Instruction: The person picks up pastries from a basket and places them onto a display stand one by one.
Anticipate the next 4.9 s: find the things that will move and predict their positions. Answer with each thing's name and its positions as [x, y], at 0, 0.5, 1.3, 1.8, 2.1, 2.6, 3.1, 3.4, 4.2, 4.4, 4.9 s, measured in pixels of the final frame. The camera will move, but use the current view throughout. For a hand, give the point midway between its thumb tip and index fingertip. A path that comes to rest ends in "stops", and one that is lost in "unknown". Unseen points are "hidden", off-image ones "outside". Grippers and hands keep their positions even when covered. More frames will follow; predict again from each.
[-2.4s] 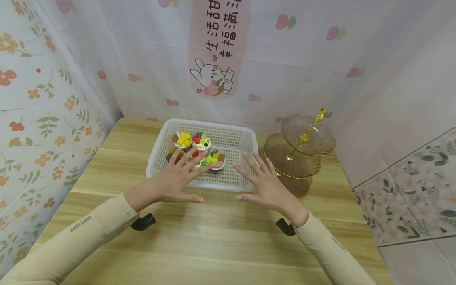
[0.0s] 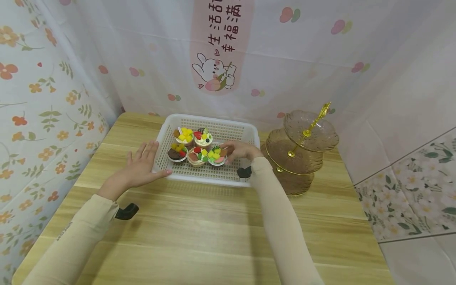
green-frosted fruit cupcake: [216, 157] [216, 157] [217, 157] [217, 157] [219, 147] [222, 135] [236, 131] [266, 128] [318, 132] stops
right hand: [225, 155] [223, 156] [222, 156] [222, 157] [223, 146] [227, 136] [243, 131] [275, 129] [327, 137] [325, 137] [323, 138]

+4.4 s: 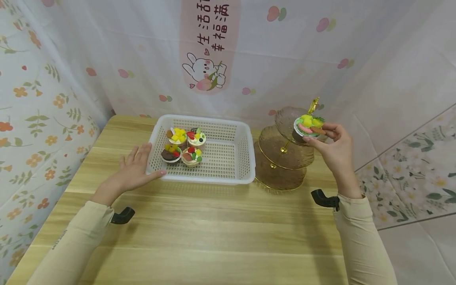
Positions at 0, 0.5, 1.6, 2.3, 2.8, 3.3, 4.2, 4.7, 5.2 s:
right hand: [315, 132] [313, 133] [325, 128] [266, 134] [206, 118] [201, 144] [198, 155] [195, 157] [194, 158]

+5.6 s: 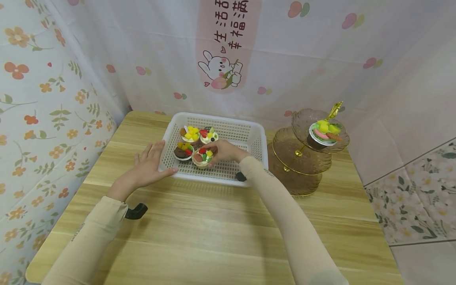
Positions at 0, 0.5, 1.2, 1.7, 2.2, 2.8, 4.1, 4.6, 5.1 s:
tan cupcake with strawberry and green leaves: [202, 158] [203, 151] [211, 128] [227, 124] [256, 142] [288, 155] [298, 155] [297, 153] [295, 153]
right hand: [206, 157] [207, 152] [214, 128] [231, 124] [260, 141] [293, 156] [301, 157] [299, 156] [297, 155]

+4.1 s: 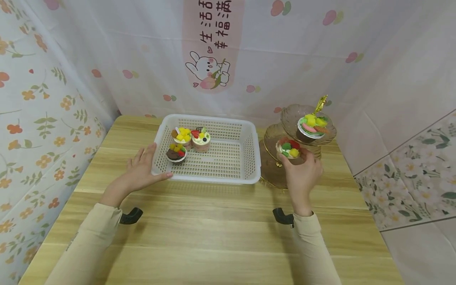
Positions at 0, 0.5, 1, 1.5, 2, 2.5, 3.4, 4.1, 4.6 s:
right hand: [292, 152] [289, 151] [287, 150] [288, 150] [289, 152] [285, 152] [190, 138] [187, 152] [190, 154]

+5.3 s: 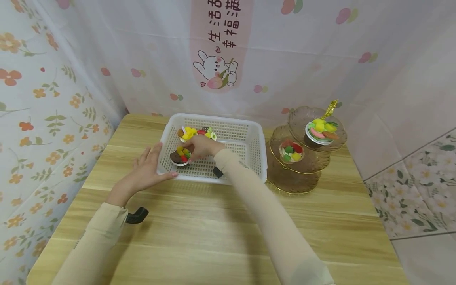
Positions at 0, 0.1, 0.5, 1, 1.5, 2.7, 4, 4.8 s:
chocolate cookie cupcake: [180, 157] [180, 157] [181, 158] [180, 158] [181, 150] [242, 136] [320, 164] [319, 159]
right hand: [186, 155] [185, 155] [185, 156] [184, 157] [187, 149] [249, 137] [327, 168] [324, 161]

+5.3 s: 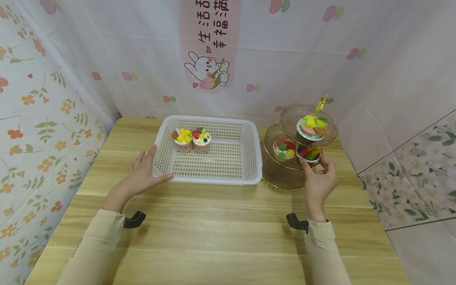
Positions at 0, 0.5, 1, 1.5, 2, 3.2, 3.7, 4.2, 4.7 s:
white cream cupcake with strawberry and blueberry: [202, 139] [202, 139] [202, 139] [202, 139] [202, 139] [202, 139] [200, 139] [199, 130] [213, 127]
right hand: [313, 157] [315, 157] [316, 157] [317, 157] [301, 157] [207, 136] [205, 139] [206, 130] [223, 127]

